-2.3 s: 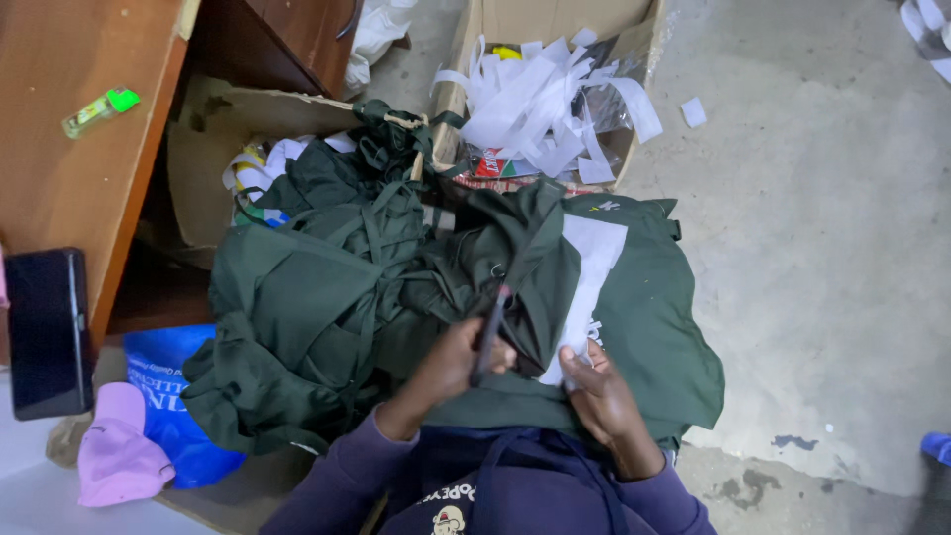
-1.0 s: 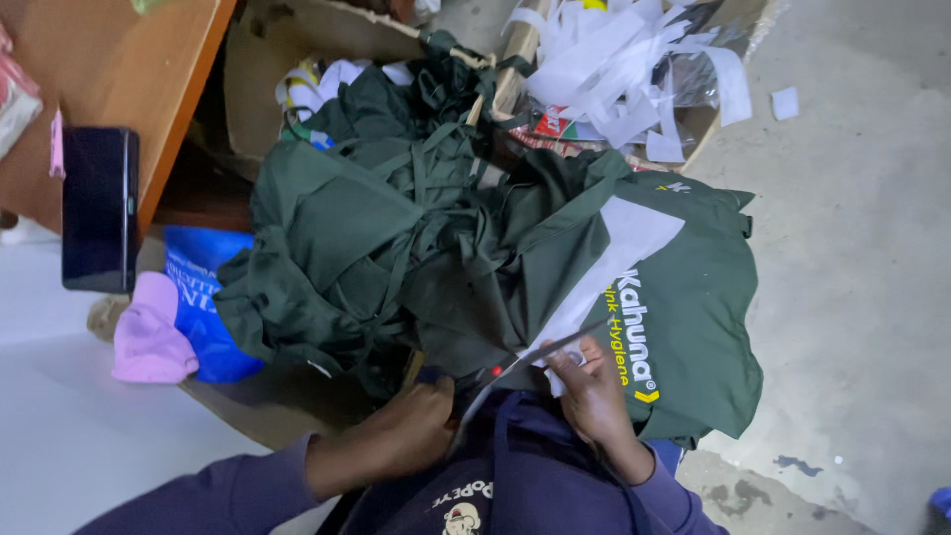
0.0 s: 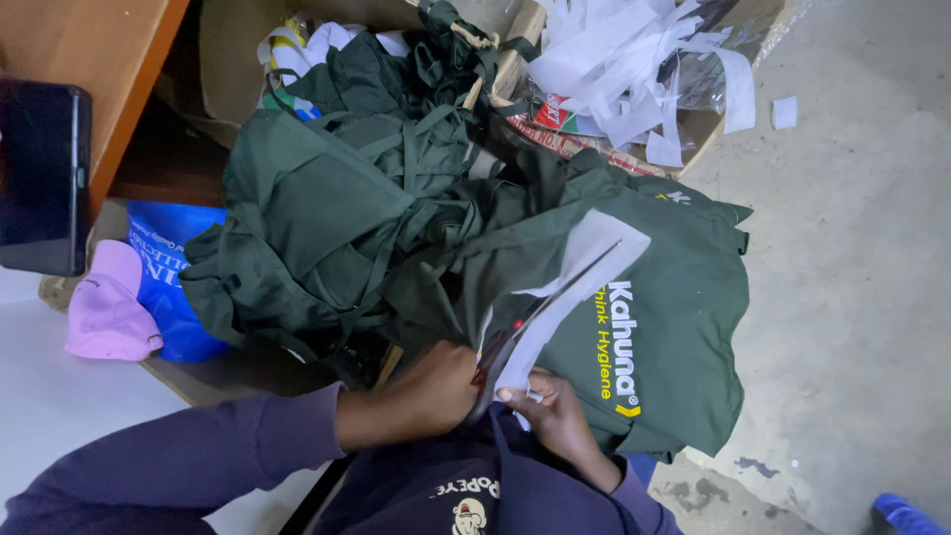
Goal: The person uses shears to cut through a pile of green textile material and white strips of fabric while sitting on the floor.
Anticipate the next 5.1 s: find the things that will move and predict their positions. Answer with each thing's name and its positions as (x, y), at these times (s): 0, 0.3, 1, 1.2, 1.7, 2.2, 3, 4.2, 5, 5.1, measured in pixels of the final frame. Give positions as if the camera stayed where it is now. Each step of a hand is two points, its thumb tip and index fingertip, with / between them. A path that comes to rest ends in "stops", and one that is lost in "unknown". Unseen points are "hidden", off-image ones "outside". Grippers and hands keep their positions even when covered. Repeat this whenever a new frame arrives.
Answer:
large shears with black and red handles: (517, 325) (526, 304) (527, 313) (522, 312) (487, 308) (626, 161) (695, 143) (551, 305) (592, 104) (590, 113)
dark green apron: (498, 267) (497, 263) (509, 234) (511, 221) (497, 222) (565, 194) (580, 184) (515, 211) (506, 151) (512, 136)
white backing fabric offcut: (572, 290) (572, 285) (617, 304) (638, 288) (688, 239) (787, 340) (663, 280) (638, 283) (560, 299) (568, 293)
left hand: (485, 388)/(465, 397) (479, 364)/(469, 366) (464, 342)/(451, 336) (479, 350)/(460, 354) (450, 377)/(441, 373) (600, 203)/(588, 181) (646, 180)/(646, 157) (528, 368)/(514, 361) (610, 158)/(577, 139) (600, 158)/(595, 159)
right hand: (501, 391)/(493, 396) (498, 404)/(498, 410) (613, 269)/(613, 243) (606, 282)/(632, 247) (662, 288)/(705, 241) (861, 409)/(827, 406) (652, 267)/(633, 268) (643, 278)/(610, 272) (529, 282)/(524, 293) (568, 293)/(561, 272)

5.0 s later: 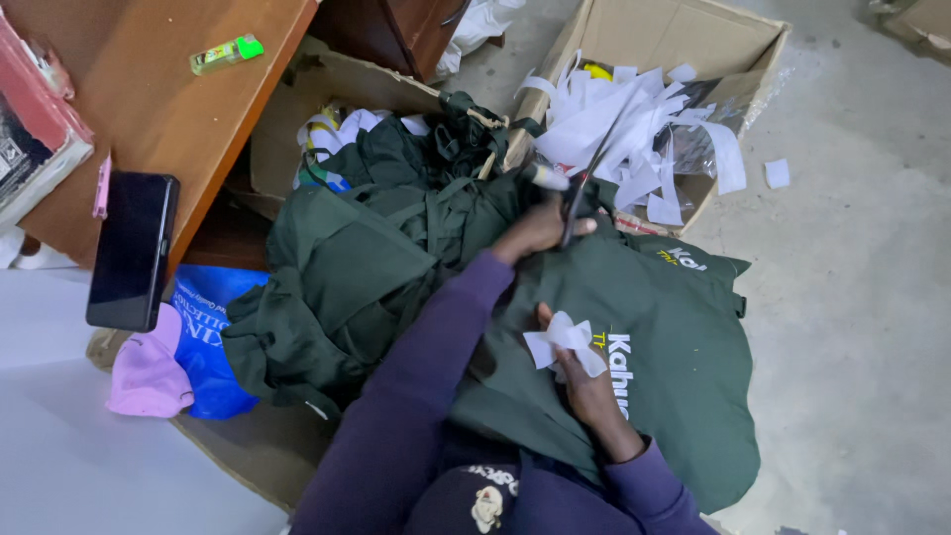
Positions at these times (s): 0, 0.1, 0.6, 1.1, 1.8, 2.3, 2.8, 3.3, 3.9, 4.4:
large shears with black and red handles: (585, 175) (585, 182) (569, 157) (394, 197) (390, 265) (509, 276) (607, 317) (500, 262) (585, 223) (477, 158)
dark green apron: (513, 215) (517, 203) (543, 212) (425, 267) (425, 267) (425, 267) (425, 267) (425, 267) (425, 267) hidden
dark green apron: (639, 372) (639, 372) (639, 372) (639, 372) (639, 372) (639, 372) (664, 384) (656, 391) (657, 402) (716, 353)
white backing fabric offcut: (566, 345) (574, 341) (576, 341) (585, 341) (637, 261) (659, 164) hidden hidden hidden hidden
white backing fabric offcut: hidden hidden hidden hidden hidden hidden hidden (617, 375) (658, 350) (902, 285)
left hand: (604, 219)/(575, 204) (596, 220)/(593, 221) (551, 178)/(546, 164) (362, 226)/(345, 205) (399, 330)/(377, 318) (507, 348)/(495, 338) (597, 386)/(587, 369) (532, 345)/(523, 309) (619, 339)/(657, 265) (554, 240)/(535, 223)
right hand: (537, 330)/(533, 341) (573, 341)/(567, 322) (570, 331)/(541, 319) (575, 332)/(551, 317) (623, 258)/(625, 244) (677, 166)/(667, 175) (738, 398)/(739, 390) (680, 400)/(700, 376) (617, 319)/(635, 326) (779, 314)/(761, 348)

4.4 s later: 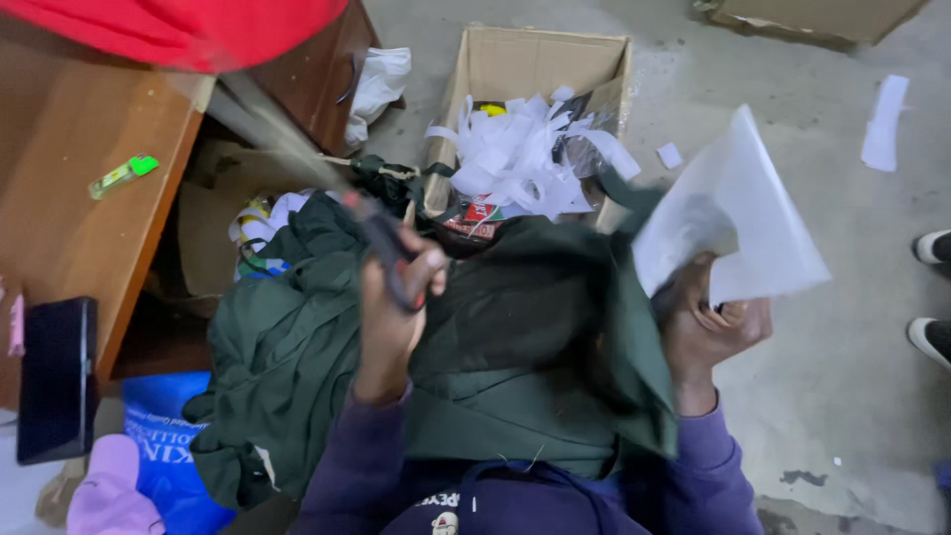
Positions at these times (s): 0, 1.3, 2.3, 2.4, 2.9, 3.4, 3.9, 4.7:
large shears with black and red handles: (351, 201) (488, 227) (591, 268) (596, 273) (601, 282) (601, 279) (505, 238) (515, 279)
dark green apron: (572, 305) (502, 317) (494, 291) (497, 294) (493, 295) (497, 277) (508, 248) (490, 312)
white backing fabric offcut: (736, 215) (560, 260) (582, 310) (585, 314) (610, 319) (595, 339) (565, 306) (575, 315)
white backing fabric strip: hidden hidden hidden hidden (580, 341) hidden hidden (478, 90)
left hand: (439, 253)/(420, 243) (537, 288)/(517, 277) (574, 322)/(554, 302) (579, 324)/(558, 305) (575, 324)/(562, 313) (569, 323)/(560, 304) (551, 297)/(535, 284) (519, 356)/(511, 341)
right hand: (658, 266)/(656, 301) (568, 282)/(575, 294) (587, 324)/(599, 330) (591, 325)/(607, 333) (637, 323)/(641, 336) (774, 233)/(789, 239) (590, 116)/(608, 92) (568, 379)/(561, 372)

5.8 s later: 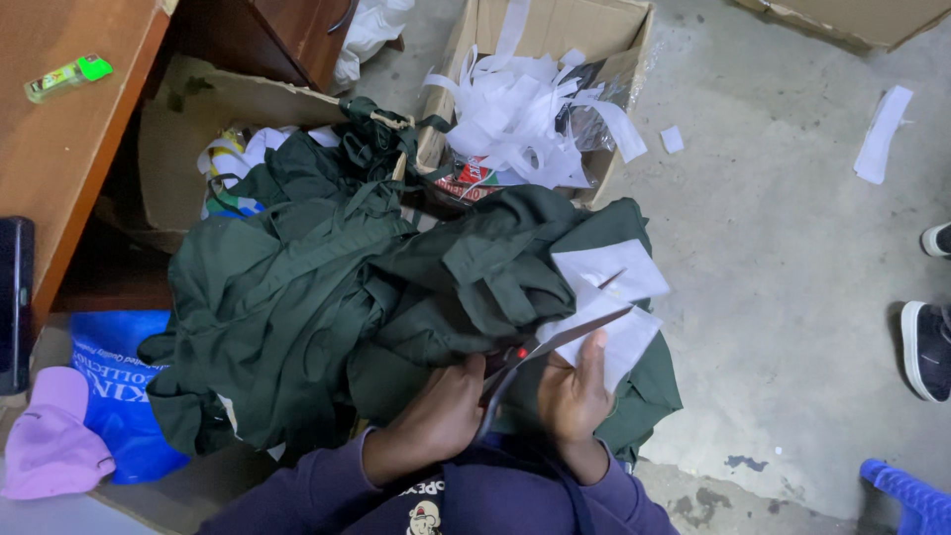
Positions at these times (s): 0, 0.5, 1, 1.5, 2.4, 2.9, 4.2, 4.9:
large shears with black and red handles: (522, 352) (516, 358) (464, 388) (442, 378) (530, 280) (454, 452) (507, 417) (533, 406)
dark green apron: (498, 275) (489, 282) (495, 289) (488, 296) (548, 301) (537, 302) stops
white backing fabric offcut: (609, 305) (602, 305) (594, 306) (598, 311) (631, 350) (632, 368) (609, 372) (600, 382)
left hand: (495, 403)/(481, 378) (480, 410)/(466, 397) (405, 420)/(399, 409) (428, 439)/(414, 430) (533, 342)/(523, 336) (393, 505)/(386, 499) (453, 459)/(445, 457) (480, 440)/(473, 433)
right hand: (603, 340)/(616, 314) (567, 354)/(585, 333) (569, 327)/(569, 328) (548, 334)/(549, 335) (612, 373)/(598, 388) (611, 372)/(607, 368) (571, 395)/(571, 389) (548, 417)/(548, 414)

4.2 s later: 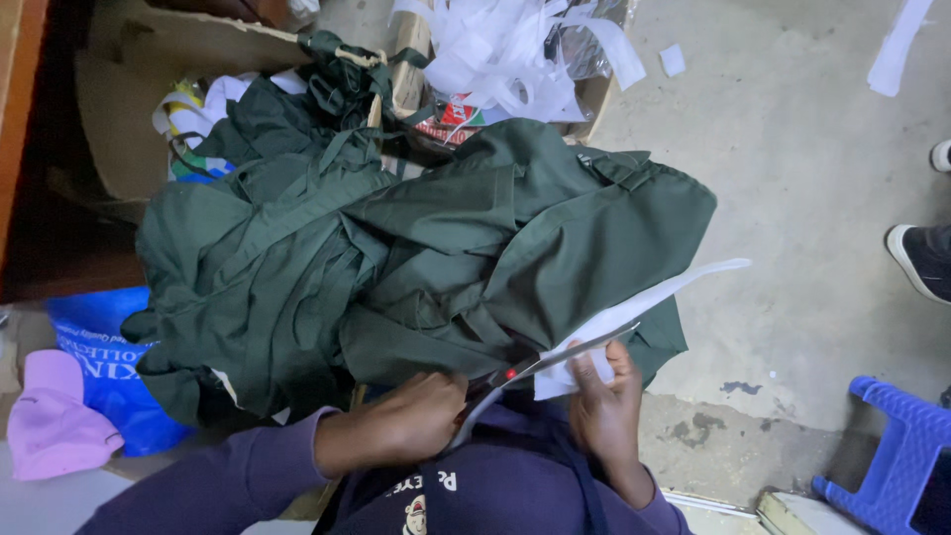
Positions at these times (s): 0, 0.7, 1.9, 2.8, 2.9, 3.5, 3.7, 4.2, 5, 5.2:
large shears with black and red handles: (511, 374) (537, 362) (559, 338) (569, 346) (569, 341) (547, 348) (499, 335) (545, 365) (595, 340) (603, 338)
dark green apron: (535, 253) (539, 246) (531, 245) (533, 248) (532, 246) (530, 246) (519, 240) (502, 252) stops
white backing fabric offcut: (617, 324) (607, 334) (618, 316) (633, 334) (632, 333) (609, 364) (656, 310) (669, 264) (671, 284) (674, 285)
left hand: (458, 420)/(450, 418) (484, 400)/(477, 393) (510, 383)/(495, 386) (526, 377)/(527, 369) (523, 377)/(525, 366) (483, 364)/(487, 339) (439, 361)/(436, 354) (499, 433)/(472, 421) (566, 407)/(551, 399) (571, 403)/(543, 405)
right hand: (577, 350)/(577, 344) (554, 373)/(553, 369) (567, 365)/(571, 366) (595, 354)/(612, 384) (599, 356)/(609, 373) (640, 349)/(648, 328) (689, 318)/(695, 313) (718, 285)/(701, 250) (705, 310)/(691, 258) (706, 315)/(691, 262)

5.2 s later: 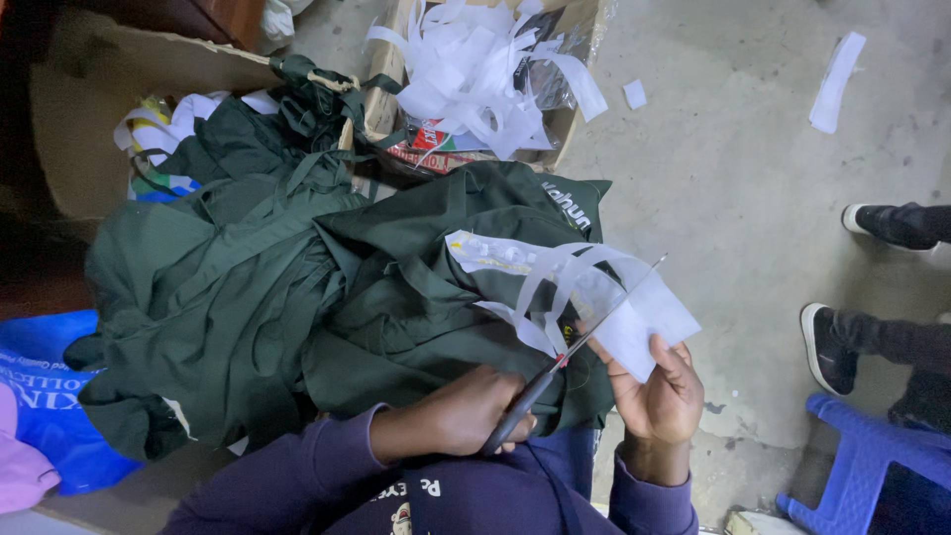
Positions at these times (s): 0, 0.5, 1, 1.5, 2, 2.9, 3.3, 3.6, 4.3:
large shears with black and red handles: (562, 361) (566, 357) (451, 202) (346, 164) (145, 405) (171, 266) (349, 233) (525, 267) (463, 254)
dark green apron: (461, 282) (454, 277) (465, 261) (337, 262) (234, 250) (238, 261) stops
dark green apron: hidden hidden (404, 370) (404, 370) (404, 370) (404, 370) (433, 258) (471, 309) (548, 353)
white backing fabric offcut: (627, 309) (617, 305) (636, 259) (598, 220) (610, 199) (505, 0) hidden hidden hidden
left hand: (531, 426)/(503, 429) (515, 394)/(500, 384) (426, 265)/(412, 227) (339, 226)/(334, 195) (88, 456)/(75, 438) (226, 283)/(199, 291) (378, 286)/(364, 275) (535, 340)/(516, 319) (505, 347)/(483, 315)
right hand: (656, 339)/(643, 287) (658, 341)/(634, 293) (704, 275)/(690, 260) (669, 270)/(634, 230) (651, 237)/(633, 193) outside (548, 265)/(563, 211) (581, 318)/(588, 311) (624, 307)/(603, 285)

